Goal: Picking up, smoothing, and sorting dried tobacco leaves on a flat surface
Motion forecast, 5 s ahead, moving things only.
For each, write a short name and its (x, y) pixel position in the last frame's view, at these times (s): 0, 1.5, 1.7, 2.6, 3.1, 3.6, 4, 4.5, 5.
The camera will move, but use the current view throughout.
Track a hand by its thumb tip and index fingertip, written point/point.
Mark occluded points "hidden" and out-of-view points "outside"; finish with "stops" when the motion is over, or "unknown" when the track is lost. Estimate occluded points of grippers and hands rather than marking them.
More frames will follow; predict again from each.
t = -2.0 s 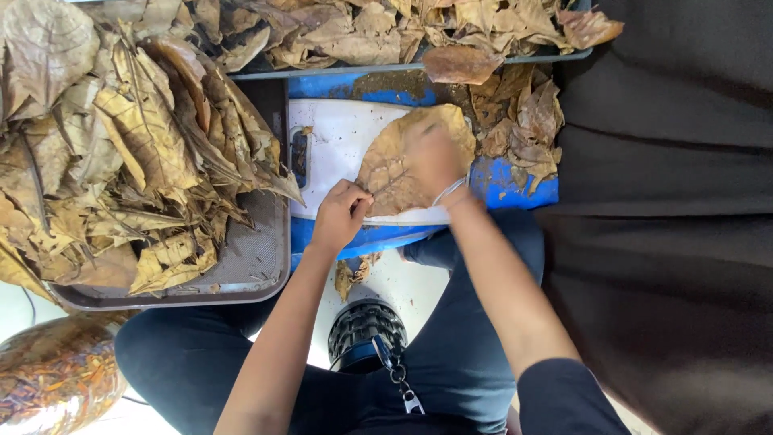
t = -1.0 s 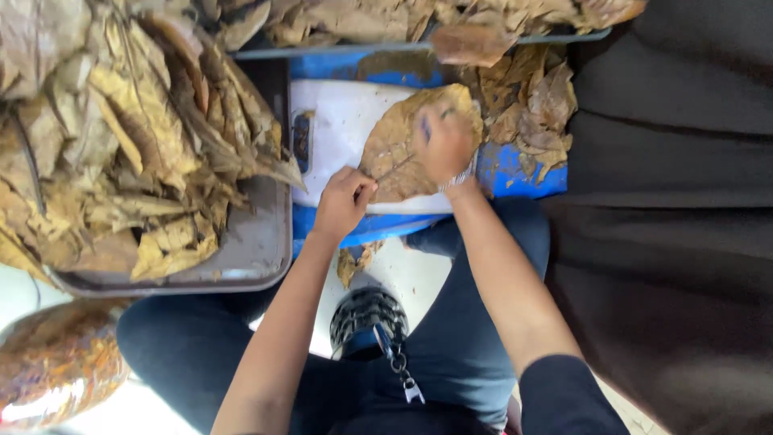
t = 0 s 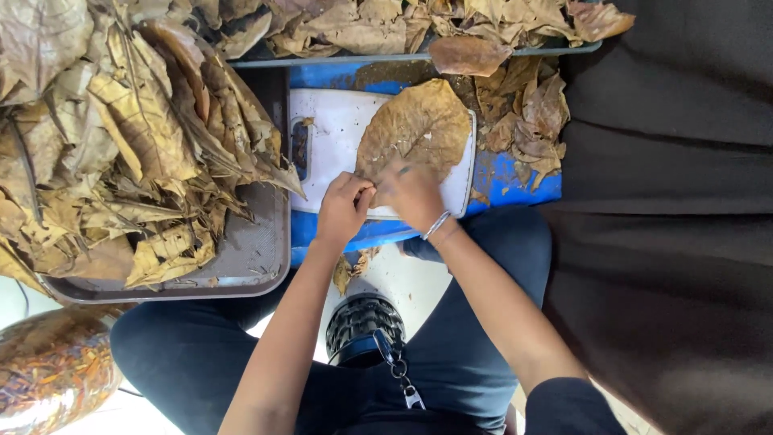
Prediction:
large brown tobacco leaf: (415, 137) (407, 149) (412, 150) (414, 149) (405, 141) (369, 130) (395, 147) (348, 74) outside
crumpled blue-gray cloth: (386, 179) (401, 117) (444, 97) (472, 163) (373, 186) (374, 172) (437, 145) (496, 138) (444, 155)
left hand: (372, 186)/(369, 190) (374, 189)/(373, 190) (374, 189)/(373, 190) (368, 205)/(351, 193) (360, 211)/(346, 210) (358, 217)/(351, 214) (374, 224)/(372, 225) (235, 234)/(256, 215) outside/(8, 171)
right hand: (388, 182)/(396, 170) (394, 124)/(399, 116) (432, 99)/(443, 88) (463, 144)/(465, 141) (368, 180)/(368, 169) (371, 181)/(368, 164) (427, 129)/(427, 128) (479, 115)/(478, 114) (422, 136)/(426, 130)

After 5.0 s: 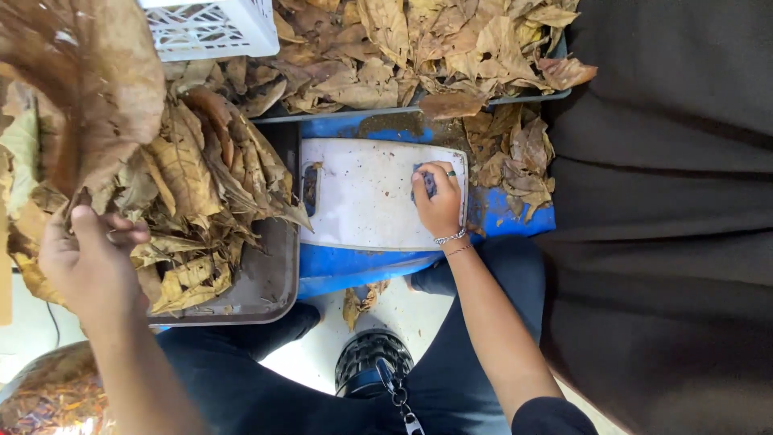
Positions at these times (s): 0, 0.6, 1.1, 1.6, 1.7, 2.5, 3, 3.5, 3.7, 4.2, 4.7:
large brown tobacco leaf: (85, 85) (32, 105) (89, 175) stops
small tan tobacco leaf: (385, 24) (385, 24) (385, 24) (385, 24) (385, 24) outside (448, 74) (404, 198) (410, 200) (402, 198) (396, 199)
crumpled blue-gray cloth: (426, 182) (409, 186) (415, 198) stops
left hand: (77, 207)/(92, 200) (63, 240)/(45, 246) (131, 298)/(121, 299) (377, 334)/(369, 326) (379, 331)/(373, 324) (372, 324)/(364, 312) (376, 308)/(375, 301) (393, 241)/(397, 240) (383, 235)/(391, 240) (388, 225)/(382, 228) (381, 219)/(372, 213)
right hand: (415, 175)/(418, 170) (399, 182)/(403, 176) (473, 130)/(484, 113) (409, 61)/(418, 35) (402, 50)/(412, 28) (456, 36)/(451, 25) (450, 160)/(445, 140) (419, 238)/(413, 229) (413, 221)/(414, 210) (408, 213)/(418, 214) (418, 203)/(432, 199)

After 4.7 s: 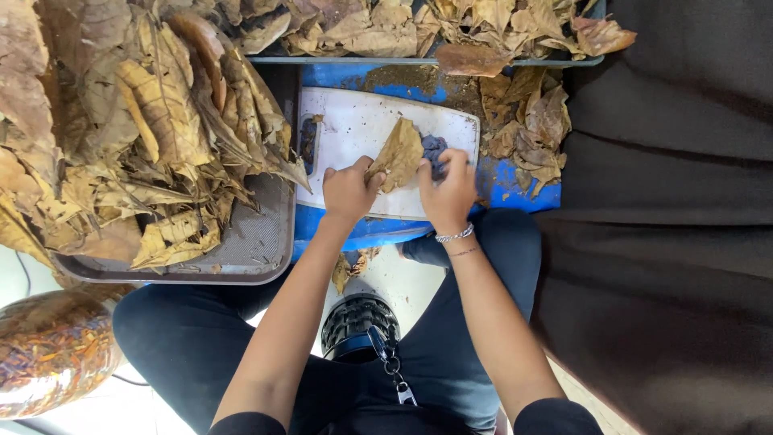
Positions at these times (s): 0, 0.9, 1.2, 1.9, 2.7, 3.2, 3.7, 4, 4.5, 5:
small tan tobacco leaf: (399, 155) (409, 150) (407, 154) (405, 156) (414, 158) (408, 159) (415, 153) (411, 151) (408, 152) (420, 141)
crumpled blue-gray cloth: (434, 153) (414, 146) (401, 155) (386, 151) (401, 143) (402, 138) (441, 119) (410, 146) (410, 125) (385, 148)
left hand: (381, 176)/(371, 169) (379, 171)/(365, 162) (393, 177)/(393, 172) (391, 185)/(380, 162) (387, 174)/(386, 161) (389, 176)/(388, 155) (392, 179)/(383, 163) (395, 179)/(378, 170) stops
right hand: (424, 160)/(440, 157) (419, 158)/(419, 137) (410, 171)/(408, 152) (403, 166)/(397, 147) (410, 160)/(404, 139) (414, 148)/(410, 129) (442, 137)/(443, 118) (422, 161)/(420, 143) (413, 147)/(410, 124) (400, 157)/(390, 139)

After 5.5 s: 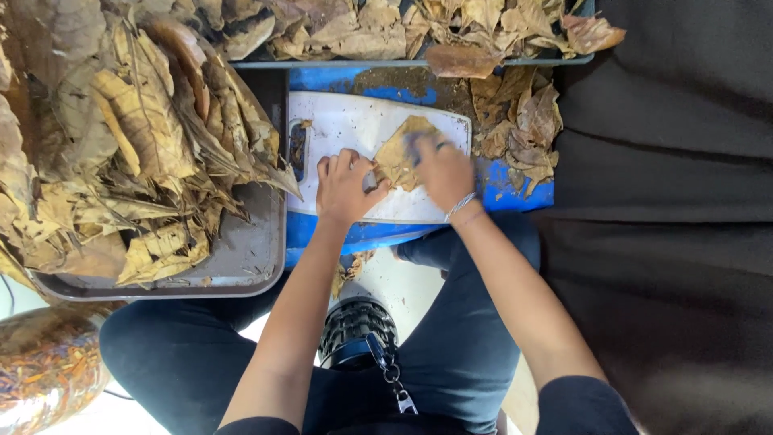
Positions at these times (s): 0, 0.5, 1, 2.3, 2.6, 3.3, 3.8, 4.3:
small tan tobacco leaf: (405, 151) (406, 151) (406, 151) (407, 156) (396, 151) (392, 160) (397, 152) (393, 158)
crumpled blue-gray cloth: (415, 146) (437, 130) (465, 128) (461, 121) (384, 156) (409, 128) (382, 153) (400, 150)
left hand: (388, 182)/(368, 172) (389, 182)/(368, 173) (388, 182)/(367, 170) (382, 162)/(379, 161) (382, 177)/(372, 153) (388, 182)/(379, 154) stops
right hand: (420, 153)/(420, 143) (436, 151)/(436, 131) (466, 140)/(473, 124) (455, 125)/(460, 109) (393, 168)/(389, 147) (405, 151)/(405, 129) (390, 162)/(392, 145) (402, 163)/(407, 148)

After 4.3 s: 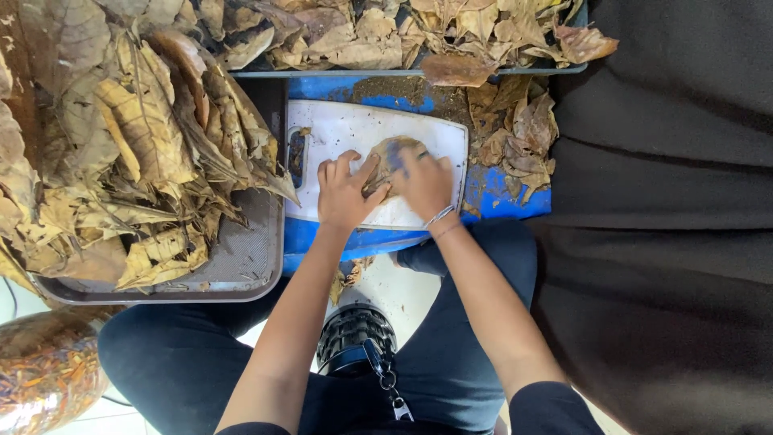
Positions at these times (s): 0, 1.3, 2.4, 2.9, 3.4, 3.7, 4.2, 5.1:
crumpled blue-gray cloth: (397, 155) (408, 136) (423, 143) (389, 161) (386, 170) (382, 183) (407, 156) (379, 163)
left hand: (390, 186)/(375, 159) (392, 192)/(375, 155) (390, 189)/(374, 150) (382, 183)/(370, 149) (375, 178)/(367, 152) (375, 177)/(366, 153) (377, 176)/(365, 152) (381, 181)/(372, 158)
right hand: (400, 168)/(404, 153) (404, 151)/(406, 133) (420, 158)/(424, 143) (397, 178)/(397, 159) (395, 182)/(394, 165) (393, 191)/(389, 171) (407, 172)/(409, 156) (390, 170)/(386, 153)

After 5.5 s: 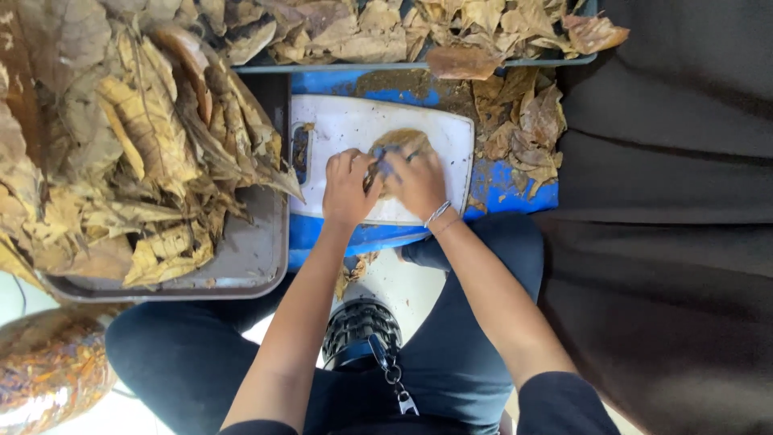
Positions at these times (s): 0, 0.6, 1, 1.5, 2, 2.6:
small tan tobacco leaf: (401, 155) (399, 150) (405, 149) (393, 148) outside outside
crumpled blue-gray cloth: (385, 158) (401, 133) (462, 112) (456, 118) (435, 123) (426, 130)
left hand: (379, 174)/(374, 159) (382, 171)/(375, 168) (385, 171)/(372, 167) (371, 174)/(355, 149) outside outside
right hand: (395, 169)/(392, 151) (401, 151)/(401, 131) (456, 126)/(469, 111) (450, 125)/(460, 110) (433, 133)/(439, 114) (426, 138)/(432, 119)

